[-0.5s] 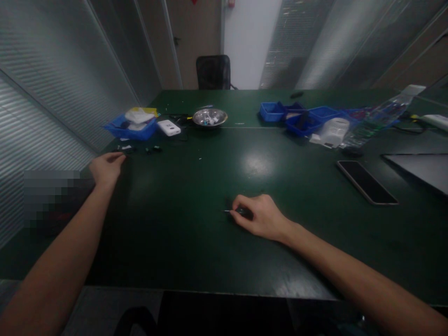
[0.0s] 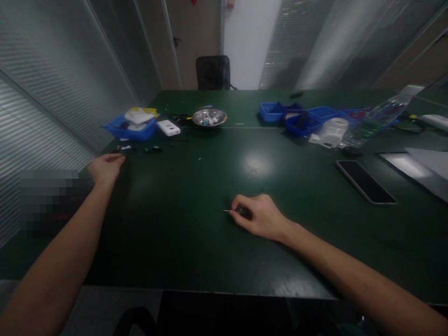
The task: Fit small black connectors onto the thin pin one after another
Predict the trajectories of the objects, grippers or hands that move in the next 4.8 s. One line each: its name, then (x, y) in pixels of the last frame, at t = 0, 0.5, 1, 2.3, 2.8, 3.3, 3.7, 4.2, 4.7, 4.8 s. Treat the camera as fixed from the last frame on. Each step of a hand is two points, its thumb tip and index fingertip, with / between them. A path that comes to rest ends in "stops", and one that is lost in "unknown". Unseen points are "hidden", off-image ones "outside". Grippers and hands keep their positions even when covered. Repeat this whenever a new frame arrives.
small black connector holder: hidden hidden hidden hidden hidden hidden (121, 159) (125, 159) (169, 163) (182, 169)
left hand: (125, 159)/(119, 156) (125, 158)/(119, 156) (125, 158)/(120, 157) (124, 161)/(119, 160) (125, 161)/(121, 158) (129, 158)/(122, 158) (130, 160)/(122, 157) (135, 159)/(128, 156) (177, 165)/(176, 159) (189, 172)/(190, 165)

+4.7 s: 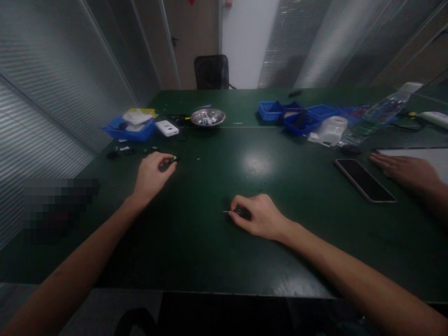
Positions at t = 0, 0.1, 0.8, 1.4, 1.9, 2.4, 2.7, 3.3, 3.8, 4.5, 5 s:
thin metal pin tool with black handle: (239, 212) (239, 211) (237, 210) (239, 209) (238, 208) (238, 208) (238, 208) (235, 208) (235, 205) (241, 195) (240, 194)
small black connector holder: (167, 163) (180, 170) (208, 207) (209, 207) (210, 207) (209, 208) (209, 208) (210, 208) (210, 207) (212, 208) (223, 228)
left hand: (175, 166)/(174, 160) (187, 172)/(188, 166) (214, 212)/(219, 208) (214, 212)/(218, 207) (215, 213)/(219, 209) (215, 214)/(218, 209) (215, 213)/(218, 209) (216, 214)/(219, 209) (216, 214)/(218, 208) (215, 214)/(222, 209) (223, 234)/(230, 231)
right hand: (233, 215)/(233, 211) (232, 214)/(233, 210) (231, 212)/(232, 209) (233, 210)/(234, 208) (232, 210)/(233, 208) (231, 210)/(233, 207) (232, 210)/(233, 207) (229, 210)/(230, 207) (229, 206)/(231, 205) (234, 195)/(237, 196) (234, 193)/(237, 195)

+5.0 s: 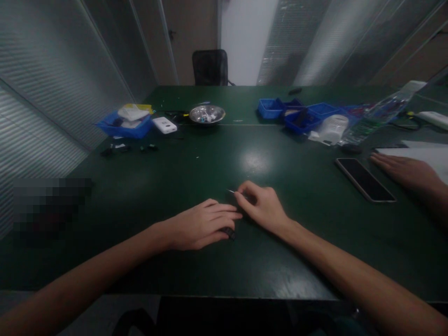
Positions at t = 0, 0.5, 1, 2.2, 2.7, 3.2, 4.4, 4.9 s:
small black connector holder: (226, 231) (229, 239) (227, 230) (202, 192) (181, 175) (157, 162) (138, 159) (138, 159)
left hand: (227, 239)/(234, 235) (229, 245)/(235, 241) (225, 234)/(233, 230) (204, 197)/(211, 190) (185, 178)/(188, 172) (161, 164)/(160, 160) (126, 163)/(130, 152) (125, 164)/(123, 164)

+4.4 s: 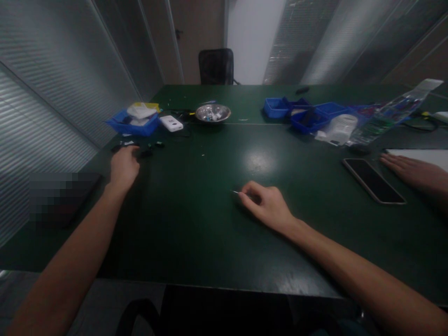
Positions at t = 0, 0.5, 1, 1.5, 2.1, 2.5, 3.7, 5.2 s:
left hand: (135, 158)/(139, 148) (135, 159)/(132, 160) (139, 149)/(139, 146) (138, 149)/(136, 144) (147, 152)/(144, 149) (147, 154)/(144, 150) unknown

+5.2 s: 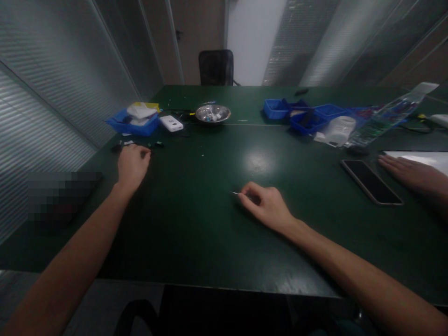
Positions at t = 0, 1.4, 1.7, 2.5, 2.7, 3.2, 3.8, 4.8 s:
thin metal pin tool with black handle: (248, 195) (248, 196) (247, 196) (247, 202) (246, 204) (245, 205) (245, 203) (248, 198)
small black connector holder: (145, 155) (201, 176) (212, 189) (217, 201) (217, 202) (217, 202) (217, 201) (169, 160)
left hand: (149, 154)/(150, 153) (205, 180)/(208, 174) (216, 193)/(221, 188) (223, 206)/(227, 202) (224, 207)/(227, 202) (223, 207)/(228, 203) (224, 206)/(227, 204) (174, 164)/(175, 158)
right hand: (241, 195)/(243, 197) (241, 196)/(243, 197) (241, 196)/(243, 197) (240, 204)/(242, 202) (241, 206)/(241, 205) (239, 206)/(240, 205) (238, 205)/(239, 204) (242, 199)/(243, 200)

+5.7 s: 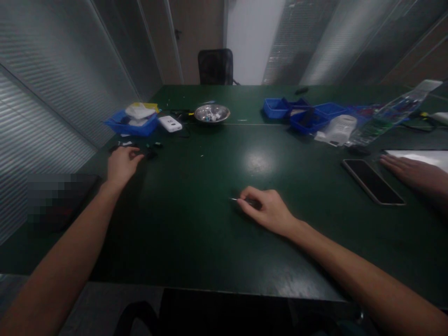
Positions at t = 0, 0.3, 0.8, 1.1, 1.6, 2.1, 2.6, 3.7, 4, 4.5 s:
small black connector holder: (151, 156) (151, 156) (151, 156) (151, 156) (151, 156) (151, 156) (151, 156) (151, 156) (147, 156) (170, 163)
left hand: (143, 156)/(139, 152) (140, 156)/(137, 156) (141, 150)/(139, 147) (145, 152)/(144, 149) (150, 154)/(149, 151) (143, 155)/(142, 151) (143, 155)/(140, 152) (143, 156)/(142, 153) (155, 156)/(154, 153) (177, 165)/(179, 160)

